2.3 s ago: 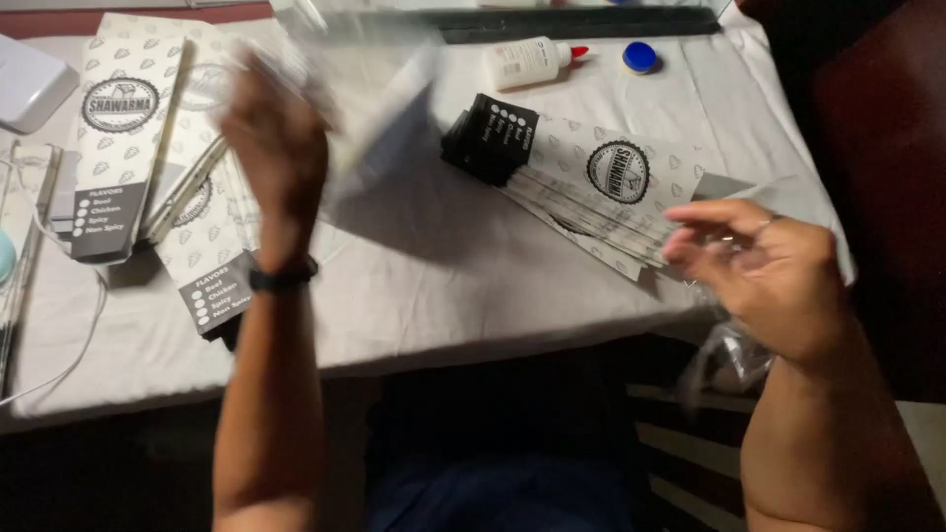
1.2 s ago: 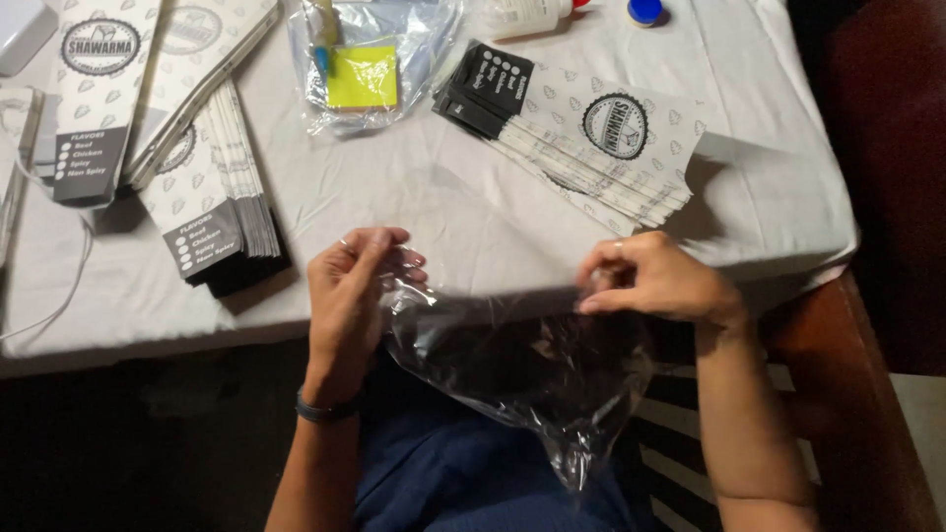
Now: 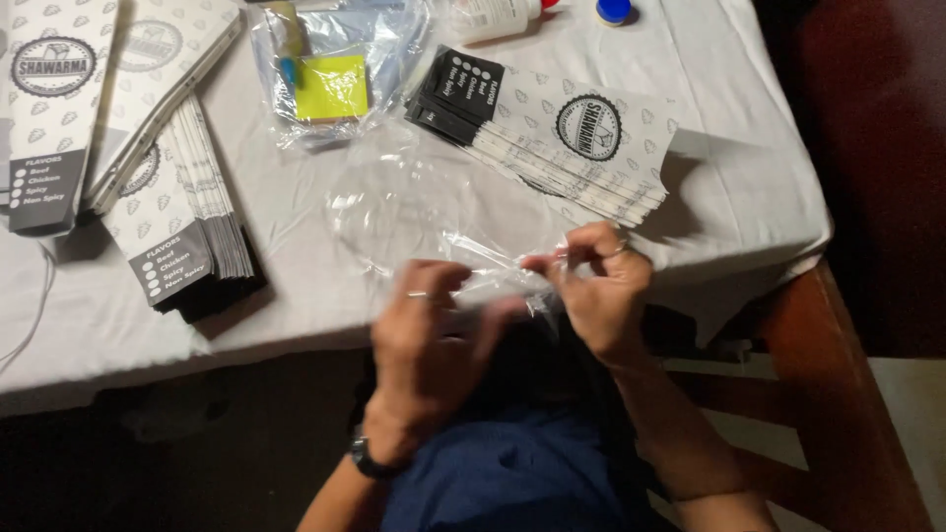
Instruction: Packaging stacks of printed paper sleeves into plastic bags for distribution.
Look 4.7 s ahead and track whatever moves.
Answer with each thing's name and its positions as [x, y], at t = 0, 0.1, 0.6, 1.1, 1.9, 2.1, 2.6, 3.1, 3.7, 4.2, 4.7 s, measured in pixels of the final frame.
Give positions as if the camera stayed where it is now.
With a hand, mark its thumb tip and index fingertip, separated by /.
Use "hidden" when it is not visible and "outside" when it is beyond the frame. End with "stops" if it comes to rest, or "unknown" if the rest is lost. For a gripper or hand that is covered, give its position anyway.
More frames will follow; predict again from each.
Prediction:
clear plastic bag: [436, 244] [431, 234] [394, 229] [406, 247] [377, 247] stops
stack of shawarma paper sleeves: [170, 192] [170, 192] [170, 192] [170, 192] [160, 186] [169, 187] [169, 206] [190, 218] [132, 316] [42, 178] [33, 189]
left hand: [518, 300]/[472, 271] [528, 308]/[495, 264] [488, 289]/[483, 285] [338, 236]/[337, 225] [182, 245]/[188, 265] [202, 228]/[190, 242] [204, 233]/[212, 242] [235, 261]/[231, 259] [9, 350]/[76, 294] [149, 232]/[54, 214] [153, 247]/[59, 233]
right hand: [519, 259]/[551, 256] [494, 260]/[512, 260] [483, 271]/[503, 251] [540, 215]/[542, 211] [213, 224]/[262, 192] [200, 206]/[267, 189] [212, 227]/[259, 187] [251, 245]/[261, 207] [182, 243]/[164, 226] [123, 242]/[117, 155] [137, 292]/[121, 128]

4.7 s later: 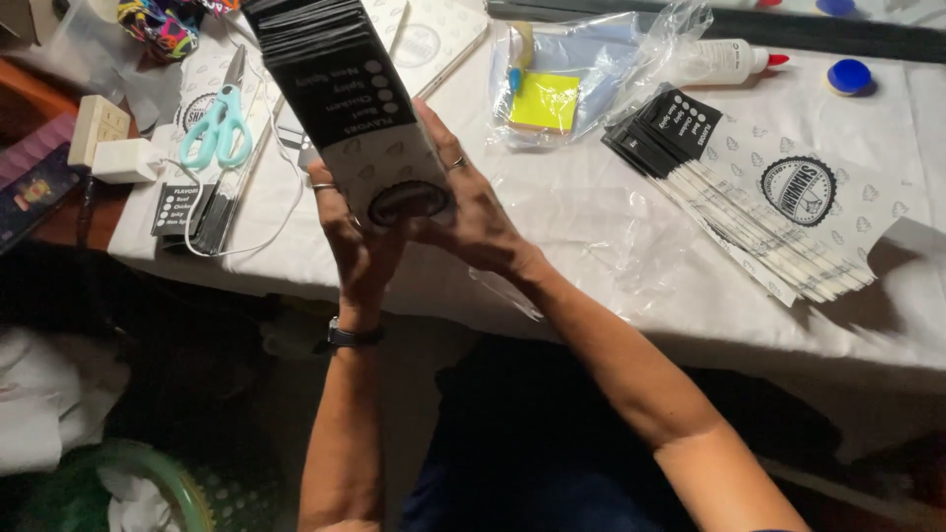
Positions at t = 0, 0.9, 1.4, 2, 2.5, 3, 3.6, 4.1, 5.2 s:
clear plastic bag: [569, 251] [569, 251] [569, 251] [569, 251] [583, 254] [627, 263] [657, 264] [702, 256] [662, 212]
stack of shawarma paper sleeves: [362, 133] [361, 114] [409, 211] [936, 326] [781, 352] [732, 365] [705, 338] [715, 324] [686, 313]
left hand: [408, 197]/[354, 169] [403, 176]/[345, 156] [420, 142]/[379, 130] [708, 239]/[688, 216] [638, 259]/[651, 253] [674, 311]/[744, 256] [685, 342]/[741, 306] [665, 331]/[737, 294] [638, 289]/[622, 263]
right hand: [393, 228]/[423, 101] [423, 166]/[413, 137] [689, 338]/[660, 239] outside [853, 451]/[857, 455] [834, 434]/[854, 419] [793, 419]/[810, 405] [765, 406]/[773, 386] [748, 393]/[766, 373]

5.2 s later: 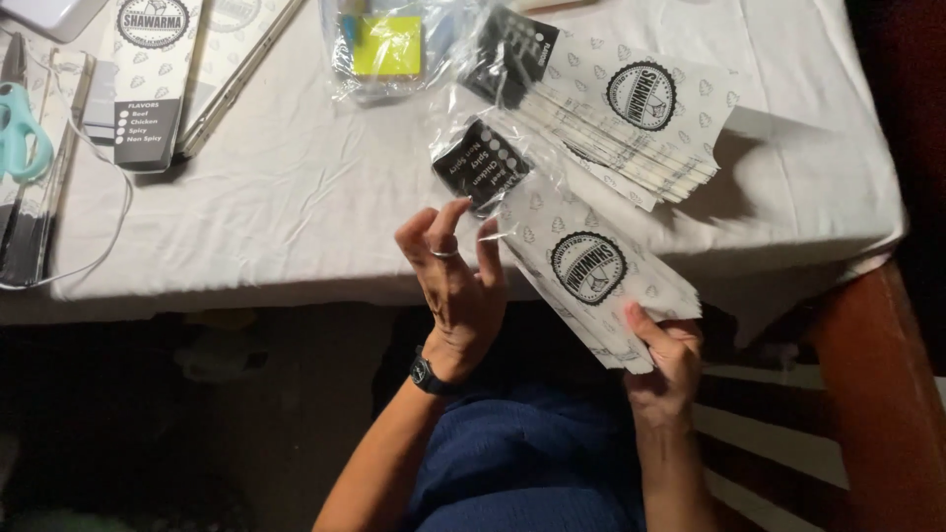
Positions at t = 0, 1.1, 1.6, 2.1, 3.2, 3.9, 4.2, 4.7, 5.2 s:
clear plastic bag: [480, 133] [509, 200] [530, 225] [487, 212] [452, 178] [429, 156] [424, 149] [453, 150] [462, 130]
stack of shawarma paper sleeves: [562, 239] [530, 250] [538, 237] [510, 242] [450, 182] [434, 158] [436, 158] [460, 161] [469, 147]
left hand: [493, 222]/[468, 198] [656, 304]/[633, 246] [614, 356]/[609, 333] [625, 261]/[617, 254] [478, 204]/[468, 106] [543, 192]/[578, 113] [584, 210]/[595, 95] [348, 177]/[332, 122] [371, 158]/[333, 90]
right hand: [631, 304]/[645, 282] [624, 317]/[634, 311] [611, 307]/[614, 292] [626, 314]/[626, 322] [583, 189]/[571, 193] [534, 233]/[586, 142] [545, 201]/[574, 153] [552, 204]/[565, 175] [565, 197]/[620, 103]

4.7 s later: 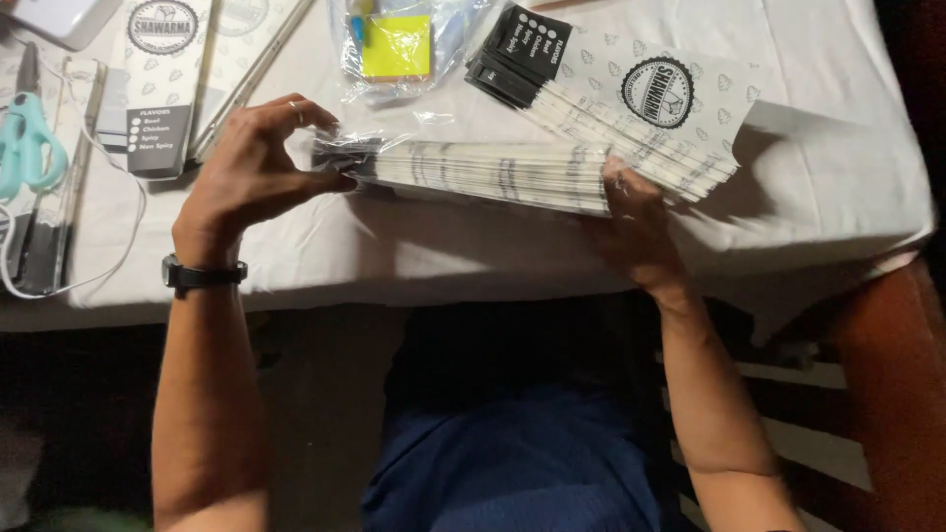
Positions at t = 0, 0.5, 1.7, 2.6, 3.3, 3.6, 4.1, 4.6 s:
clear plastic bag: [458, 160] [468, 141] [486, 160] [449, 191] [480, 178] [445, 179] [396, 213] [381, 203]
stack of shawarma paper sleeves: [466, 170] [475, 156] [492, 175] [469, 195] [486, 193] [466, 194] [413, 243] [386, 222]
left hand: [353, 187]/[337, 132] [377, 169]/[337, 101] [429, 174]/[286, 52] [657, 136]/[656, 141] [360, 246]/[356, 146] [345, 221]/[327, 192] [301, 218]/[290, 197] [285, 178]/[228, 193]
right hand: [560, 211]/[573, 182] [573, 204]/[629, 109] [647, 97]/[661, 98] [545, 227]/[604, 152] [627, 219]/[630, 155] [592, 208]/[612, 126] [532, 159]/[536, 162] [507, 151]/[520, 166]

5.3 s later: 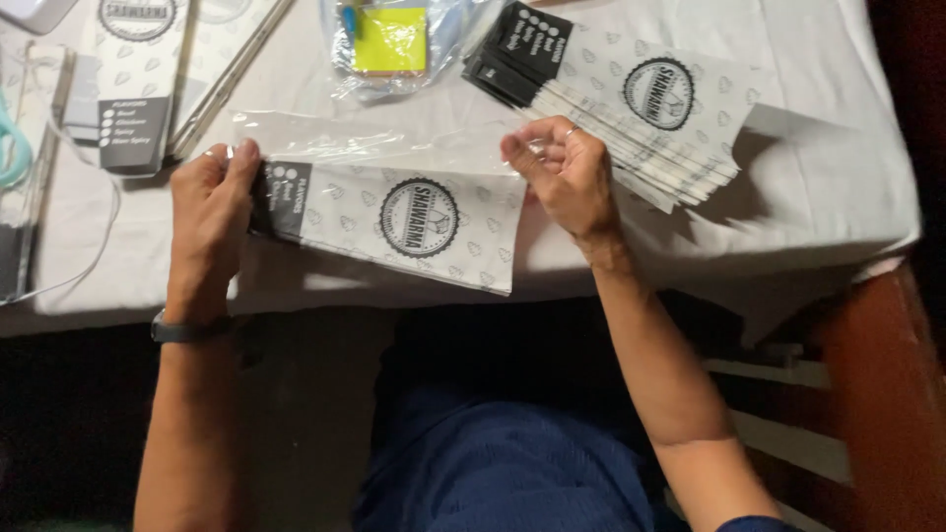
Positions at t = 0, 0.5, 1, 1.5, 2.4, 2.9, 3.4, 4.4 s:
clear plastic bag: [377, 195] [378, 190] [368, 187] [347, 199] [348, 197] [245, 171] [259, 187] [272, 195]
stack of shawarma paper sleeves: [384, 219] [384, 213] [380, 214] [385, 223] [417, 216] [537, 214] [546, 222] [546, 222]
left hand: [251, 141]/[232, 190] [224, 144]/[245, 183] [220, 152]/[244, 186] [208, 180]/[239, 191] [206, 148]/[236, 164] [121, 160]/[87, 146] [132, 133]/[62, 121] [374, 99]/[361, 75]
right hand: [507, 146]/[515, 138] [553, 156]/[542, 158] [495, 173]/[493, 170] [468, 208]/[471, 194] [500, 215]/[498, 179] [615, 223]/[631, 194] [664, 79]/[676, 32] [615, 90]/[619, 47]

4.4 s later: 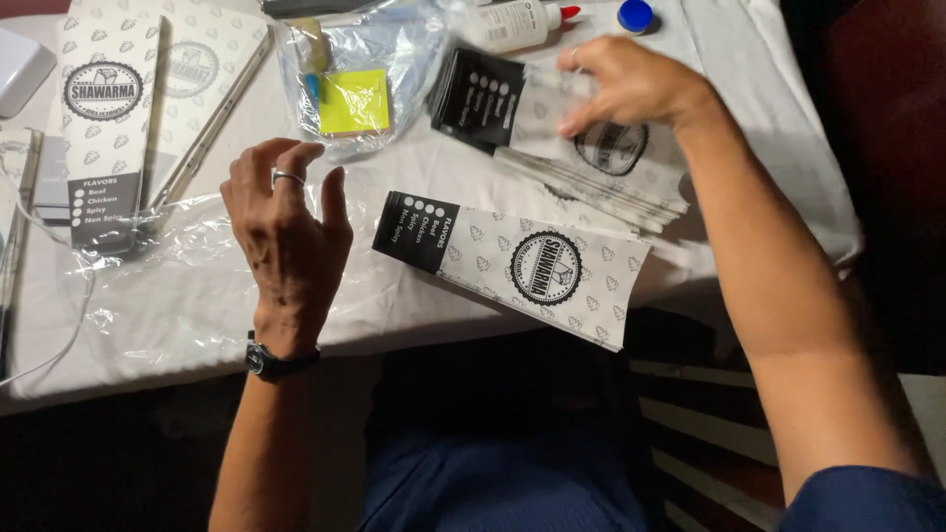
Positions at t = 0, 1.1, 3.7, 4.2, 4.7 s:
thicker stack of shawarma paper sleeves: [565, 133] [634, 82] [664, 69] [660, 76] [668, 86]
left hand: [331, 170]/[316, 151] [613, 143]/[543, 12] [633, 152]/outside [626, 145]/[590, 60] [643, 148]/outside
right hand: [561, 136]/[562, 96] [607, 137]/[674, 63] unknown

